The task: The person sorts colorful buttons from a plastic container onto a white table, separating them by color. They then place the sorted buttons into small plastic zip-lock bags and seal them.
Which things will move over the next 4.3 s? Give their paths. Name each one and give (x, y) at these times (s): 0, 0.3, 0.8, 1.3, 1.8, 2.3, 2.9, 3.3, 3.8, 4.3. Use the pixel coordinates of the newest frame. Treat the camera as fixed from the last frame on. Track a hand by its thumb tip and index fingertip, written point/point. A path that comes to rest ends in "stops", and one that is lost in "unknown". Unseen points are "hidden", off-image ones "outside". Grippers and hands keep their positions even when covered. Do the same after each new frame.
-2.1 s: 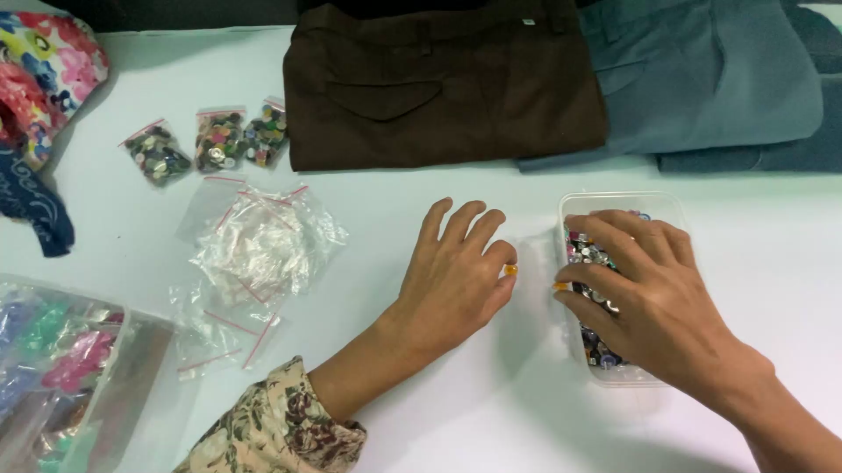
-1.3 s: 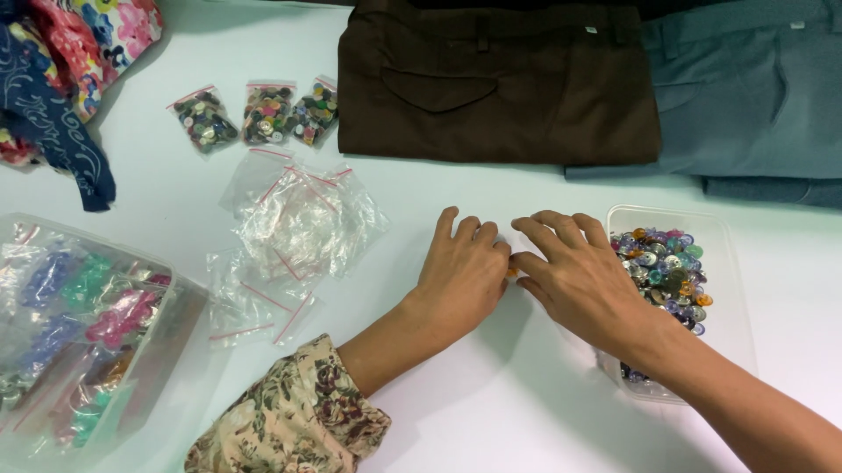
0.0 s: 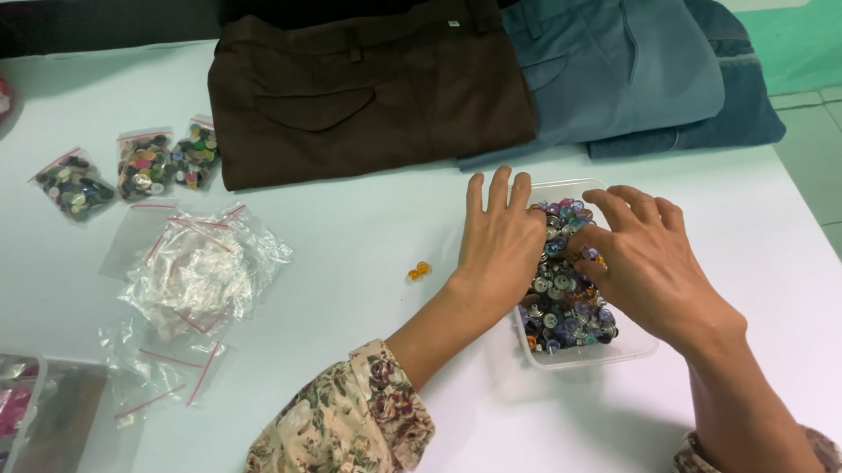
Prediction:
orange button: hidden hidden hidden (452, 266) (419, 295) stops
orange button: hidden hidden hidden (500, 279) (425, 294) (430, 292) stops
left hand: (520, 245)/(527, 231) (515, 224)/(523, 222) (516, 232)/(516, 231) (454, 273)/(444, 256) (415, 299)/(406, 281) (406, 300)/(404, 279) (522, 281)/(511, 275) (570, 278)/(570, 284) (587, 291)/(584, 289) (587, 279)/(583, 276)
right hand: (578, 261)/(575, 251) (597, 248)/(589, 237) (573, 253)/(568, 239) (500, 289)/(498, 274) (427, 299)/(424, 288) (433, 300)/(425, 284) (591, 273)/(573, 254) (604, 259)/(596, 246) (614, 244)/(608, 236) (611, 249)/(606, 240)

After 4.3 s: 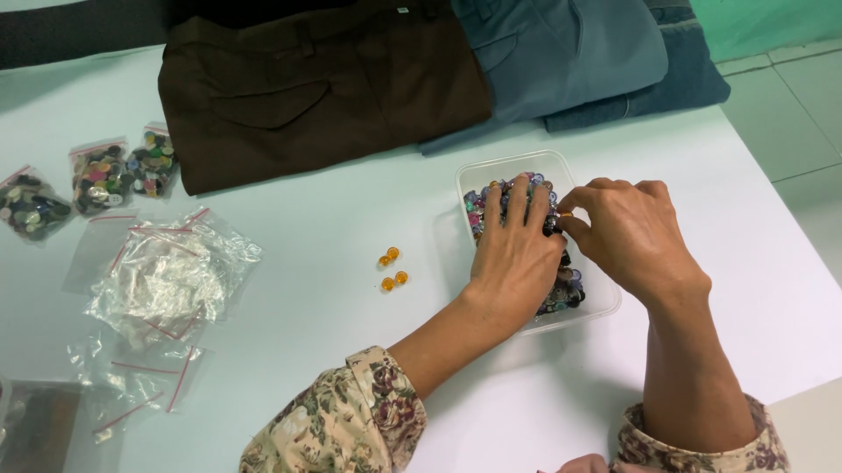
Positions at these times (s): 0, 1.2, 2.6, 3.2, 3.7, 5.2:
orange button: hidden (542, 268) (395, 313) stops
orange button: (566, 215) (563, 195) (405, 311) stops
left hand: (549, 251)/(547, 248) (540, 271)/(523, 259) (381, 319)/(376, 306) (506, 286)/(515, 287) (528, 280)/(526, 283) (395, 355)/(391, 338)
right hand: (569, 219)/(565, 212) (558, 201)/(558, 191) (396, 316)/(388, 297) (577, 243)/(576, 233) (574, 238)/(574, 253) (423, 334)/(426, 333)

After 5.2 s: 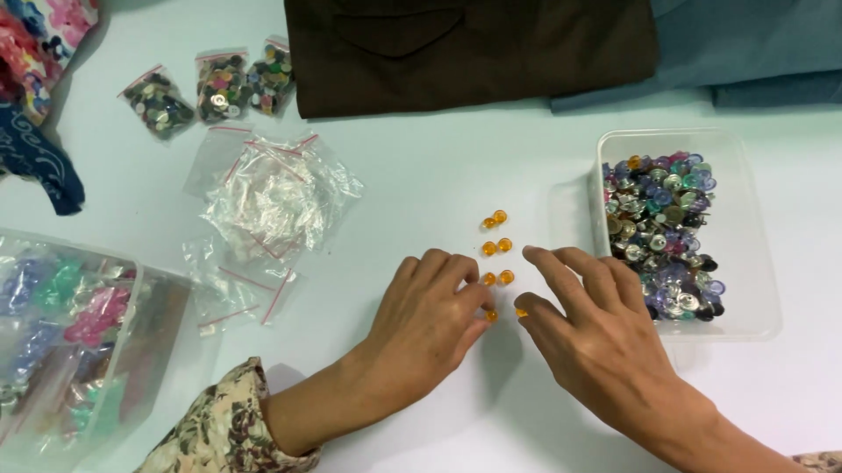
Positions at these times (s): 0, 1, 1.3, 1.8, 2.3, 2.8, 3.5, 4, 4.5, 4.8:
orange button: hidden hidden hidden hidden hidden (607, 276) (484, 372) (484, 355) (479, 360) (479, 360)
orange button: hidden hidden hidden hidden hidden (682, 244) (499, 360) (498, 361) (489, 374) (489, 374)
left hand: (488, 320)/(488, 303) (590, 309)/(589, 292) (635, 315)/(633, 296) (631, 323)/(642, 285) (605, 300)/(621, 276) (610, 283)/(601, 269) (484, 377)/(471, 363) (486, 375)/(470, 349) (379, 313)/(384, 306) (277, 329)/(254, 299)
right hand: (529, 307)/(535, 307) (691, 282)/(696, 273) (697, 290)/(685, 297) (724, 270)/(713, 268) (702, 261)/(708, 269) (684, 254)/(693, 244) (500, 360)/(507, 354) (512, 368)/(517, 360) (445, 334)/(434, 318) (315, 311)/(289, 292)

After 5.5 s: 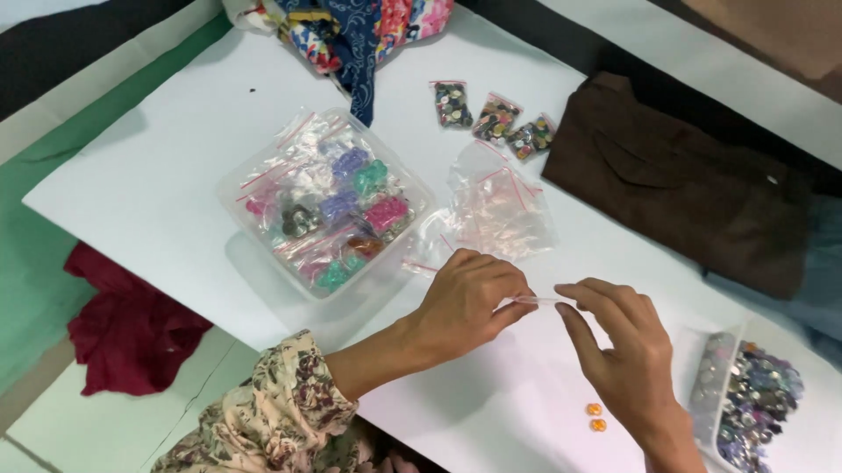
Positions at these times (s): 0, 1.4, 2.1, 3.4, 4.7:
small clear zip-lock bag: (524, 300) (631, 335) (623, 313) (620, 316) (623, 328)
left hand: (536, 304)/(524, 303) (625, 370)/(643, 322) (621, 350)/(638, 306) (626, 348)/(632, 307) (631, 361)/(639, 321)
right hand: (563, 309)/(561, 291) (670, 356)/(677, 342) (638, 316)/(635, 306) (629, 336)/(628, 330) (619, 364)/(625, 362)

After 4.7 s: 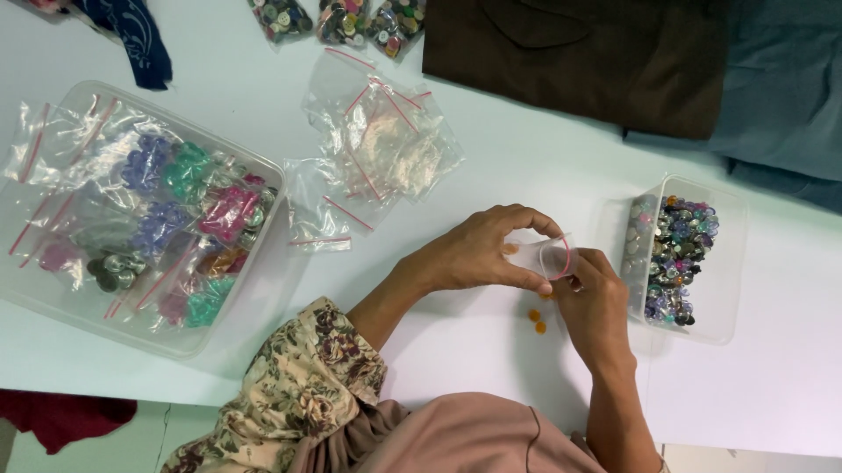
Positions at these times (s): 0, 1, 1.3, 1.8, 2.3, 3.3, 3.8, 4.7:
small clear zip-lock bag: (541, 258) (550, 269) (550, 270) (550, 277) (552, 273) (556, 285) (551, 279) (574, 269)
left hand: (552, 296)/(558, 238) (556, 303)/(570, 255) (560, 311)/(568, 252) (557, 311)/(571, 263) (559, 309)/(573, 259) (562, 319)/(581, 269) (580, 265)/(590, 268) (561, 288)/(556, 280)
right hand: (552, 268)/(557, 264) (572, 300)/(580, 283) (544, 302)/(546, 299) (601, 297)/(609, 283) (558, 327)/(564, 302) (608, 301)/(625, 281) (549, 300)/(561, 281) (569, 292)/(570, 288)

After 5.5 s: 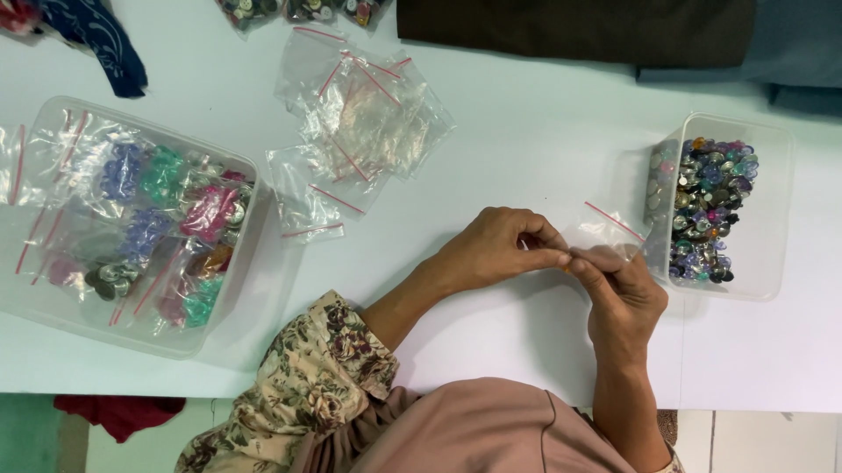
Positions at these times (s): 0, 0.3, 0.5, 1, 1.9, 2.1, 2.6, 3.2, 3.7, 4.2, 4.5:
small clear zip-lock bag: (600, 239) (595, 242) (591, 251) (579, 249) (587, 248) (586, 251) (592, 250) (587, 241) (574, 248) stops
left hand: (567, 262)/(560, 253) (563, 264)/(554, 261) (571, 266)/(560, 263) (580, 256)/(579, 250) (575, 243)/(573, 239) (577, 251)/(575, 247) (579, 254)/(576, 250) (577, 244)/(573, 238) (584, 263)/(581, 252) (585, 263)/(581, 256) (580, 259)/(575, 252)
right hand: (576, 260)/(582, 254) (583, 259)/(587, 251) (576, 257)/(583, 247) (590, 260)/(597, 259) (550, 266)/(561, 262) (558, 256)/(566, 259) (556, 256)/(556, 259) (590, 259)/(597, 243) (611, 256)/(610, 248) (600, 260)/(599, 254) (601, 260)/(604, 249)

